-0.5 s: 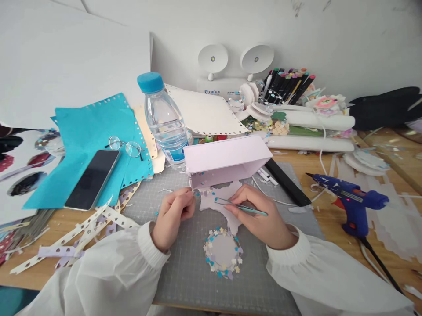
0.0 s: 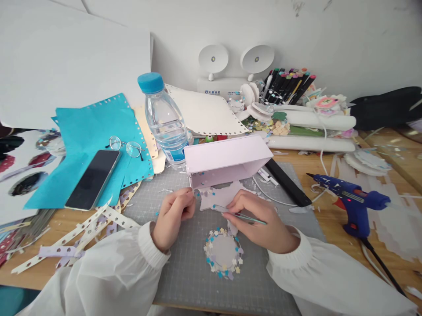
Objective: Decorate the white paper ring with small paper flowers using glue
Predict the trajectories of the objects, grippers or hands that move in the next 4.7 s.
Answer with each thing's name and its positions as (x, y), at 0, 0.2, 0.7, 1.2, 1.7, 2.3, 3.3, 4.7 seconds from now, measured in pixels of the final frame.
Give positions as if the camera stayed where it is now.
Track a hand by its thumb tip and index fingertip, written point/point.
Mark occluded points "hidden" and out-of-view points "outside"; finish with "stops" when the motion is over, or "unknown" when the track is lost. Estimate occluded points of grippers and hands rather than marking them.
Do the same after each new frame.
teal tweezers: (243, 216) (241, 220) (254, 210) (247, 210) (247, 212) (257, 225) (260, 222) (235, 224)
small blue paper flower: (214, 206) (214, 208) (216, 211) (217, 215) (215, 217) hidden (217, 218) (218, 204)
left hand: (191, 192)/(181, 211) (191, 193)/(181, 212) (203, 200)/(201, 210) (218, 222)/(220, 215) (215, 217)/(218, 215) (215, 219)/(213, 221) (215, 222)/(216, 220) (217, 222)/(227, 231)
right hand: (228, 214)/(234, 219) (229, 217)/(233, 225) (239, 207)/(252, 214) (240, 204)/(252, 212) (239, 209)/(249, 213) (240, 225)/(250, 225) (246, 218)/(259, 222) (234, 227)/(248, 256)

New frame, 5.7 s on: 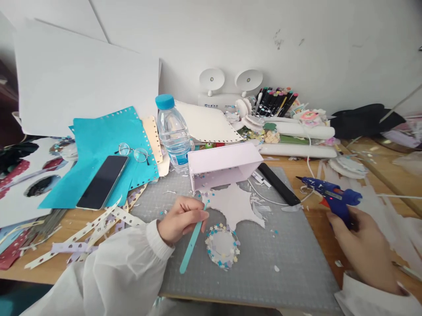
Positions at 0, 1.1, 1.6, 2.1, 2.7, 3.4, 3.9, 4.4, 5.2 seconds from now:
teal tweezers: (193, 241) (198, 246) (198, 250) (198, 250) (198, 250) (197, 253) (198, 253) (205, 249) (277, 211)
blue hot glue gun: hidden (271, 208) (268, 207) (265, 205) (262, 200) (285, 193) (325, 188) (320, 186) (320, 186)
small blue paper flower: hidden (215, 214) (216, 218) (216, 218) (216, 219) (215, 219) (215, 217) (211, 210) (241, 182)
left hand: (210, 213)/(203, 232) (216, 227)/(202, 248) (216, 232)/(203, 251) (218, 229)/(203, 250) (217, 231)/(202, 251) (217, 231)/(203, 252) (217, 229)/(207, 251) (216, 220)/(216, 243) (220, 221)/(222, 212)

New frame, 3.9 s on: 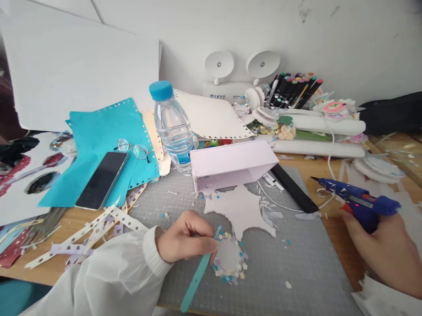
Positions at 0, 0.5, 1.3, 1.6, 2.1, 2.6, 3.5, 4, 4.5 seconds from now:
teal tweezers: (200, 271) (207, 267) (298, 229) (306, 213) (289, 231) (284, 241) (291, 271) (292, 257) (284, 229)
white paper ring ornament with flowers: (229, 255) (229, 255) (229, 255) (227, 253) (220, 239) (220, 239) (220, 241) (220, 245) (212, 244)
small blue paper flower: (220, 228) (216, 219) (252, 189) (254, 196) (239, 234) (232, 239) (230, 245) (227, 243) hidden
left hand: (223, 244)/(210, 267) (222, 234)/(221, 258) (226, 236)/(228, 222) (242, 300)/(247, 238) (239, 273)/(235, 222) (238, 272)/(235, 222) (238, 274)/(232, 224) (235, 276)/(235, 225) (211, 214)/(235, 242)

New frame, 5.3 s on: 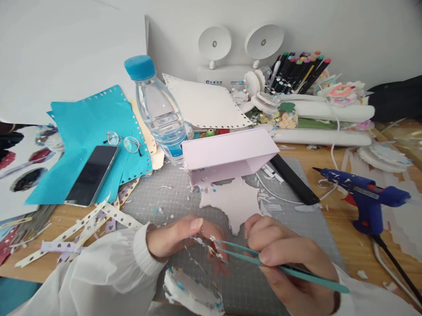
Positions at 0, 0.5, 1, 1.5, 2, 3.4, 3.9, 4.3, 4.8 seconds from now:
teal tweezers: (280, 265) (280, 265) (278, 256) (280, 261) (283, 263) (289, 202) (285, 199) (287, 210) (298, 240)
white paper ring ornament with flowers: (196, 272) (196, 270) (196, 268) (195, 270) (208, 266) outside hidden (230, 253) (222, 269)
left hand: (202, 215)/(227, 272) (204, 214)/(224, 271) (205, 215)/(224, 267) (204, 218)/(224, 266) (210, 259)/(228, 241) unknown
right hand: (263, 269)/(263, 268) (269, 271)/(264, 268) (270, 256)/(267, 256) (269, 263)/(270, 259) (274, 269)/(270, 258) (303, 199)/(303, 203) (295, 193)/(295, 196) (301, 196)/(302, 213) (294, 232)/(304, 249)

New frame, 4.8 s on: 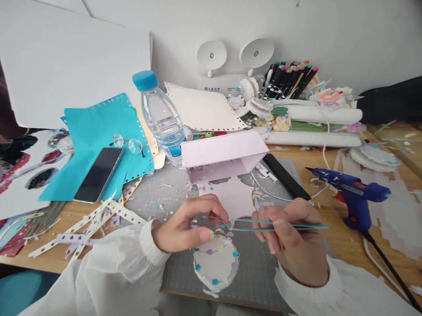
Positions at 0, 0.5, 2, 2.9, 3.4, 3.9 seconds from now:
teal tweezers: (278, 226) (277, 239) (278, 239) (274, 195) (281, 202) (319, 216)
white paper ring ornament with flowers: (214, 255) (215, 264) (215, 268) (209, 219) (209, 230) (209, 230)
left hand: (217, 239)/(232, 230) (220, 258)/(234, 237) (222, 265)/(233, 241) (221, 255)/(227, 202) (183, 197)/(188, 194) (184, 198)/(185, 191)
right hand: (275, 219)/(283, 232) (273, 246)/(274, 238) (281, 246)/(276, 248) (273, 180)/(284, 194) (269, 178)/(278, 199) (291, 198)/(282, 216)

